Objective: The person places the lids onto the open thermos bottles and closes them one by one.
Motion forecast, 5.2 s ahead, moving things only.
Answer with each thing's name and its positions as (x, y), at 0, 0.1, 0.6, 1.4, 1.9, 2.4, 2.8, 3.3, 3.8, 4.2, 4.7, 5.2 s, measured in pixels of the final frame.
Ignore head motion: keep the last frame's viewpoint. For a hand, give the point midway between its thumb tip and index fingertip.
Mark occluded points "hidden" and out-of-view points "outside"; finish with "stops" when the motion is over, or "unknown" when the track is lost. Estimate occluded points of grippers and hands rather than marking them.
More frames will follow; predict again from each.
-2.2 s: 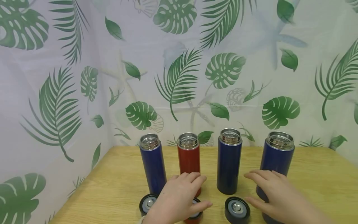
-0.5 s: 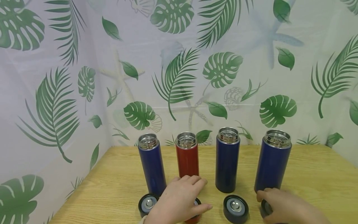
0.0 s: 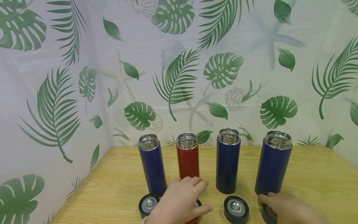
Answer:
blue thermos lid: (270, 213) (270, 213) (269, 210) (276, 186) (290, 177) (303, 163) (310, 160) (313, 151) (312, 147) (313, 144) (309, 143) (302, 144)
blue thermos bottle: (272, 164) (272, 164) (272, 164) (272, 164) (272, 164) (272, 164) (272, 164) (275, 166) (272, 167) (272, 168) (272, 180) (275, 189)
left hand: (214, 189) (214, 189) (216, 190) (233, 178) (252, 164) (266, 152) (271, 147) (275, 153) (270, 160) (270, 162) (270, 173) (272, 179)

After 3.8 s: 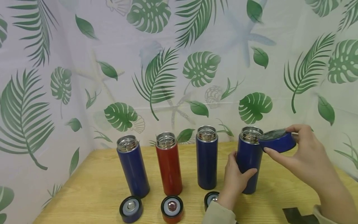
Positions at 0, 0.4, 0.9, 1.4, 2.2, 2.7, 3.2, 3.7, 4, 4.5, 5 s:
blue thermos lid: (277, 141) (279, 138) (275, 137) (269, 139) (258, 144) (254, 149) stops
blue thermos bottle: (248, 161) (248, 162) (248, 173) (250, 181) (249, 184) stops
left hand: (246, 154) (246, 156) (246, 167) (247, 172) (251, 153) (251, 153) (252, 152) (252, 153) stops
right hand: (275, 138) (277, 135) (274, 134) (267, 136) (258, 143) (253, 148) (252, 143) (252, 140) (250, 140) (249, 144) (247, 143)

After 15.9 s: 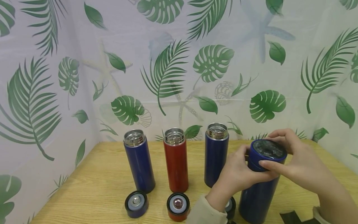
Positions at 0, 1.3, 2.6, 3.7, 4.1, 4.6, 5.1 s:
blue thermos lid: (268, 154) (268, 154) (268, 140) (270, 133) stops
blue thermos bottle: (260, 190) (259, 191) (262, 172) (264, 163) stops
left hand: (265, 158) (263, 158) (253, 160) (254, 158) (255, 156) (233, 159) (218, 156)
right hand: (263, 147) (260, 146) (265, 137) (273, 129) (270, 128) (244, 144) (227, 157)

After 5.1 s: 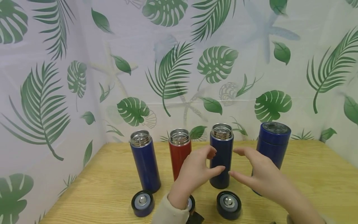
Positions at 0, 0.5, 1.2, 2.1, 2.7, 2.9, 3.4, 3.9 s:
blue thermos lid: (229, 205) (229, 205) (227, 205) (225, 184) (241, 154) (243, 147) (249, 139) (251, 138)
left hand: (222, 156) (219, 154) (219, 154) (219, 152) (221, 145) (219, 140) (220, 135) (221, 138)
right hand: (232, 157) (223, 176) (224, 195) (224, 178) (236, 148) (239, 143) (247, 134) (247, 133)

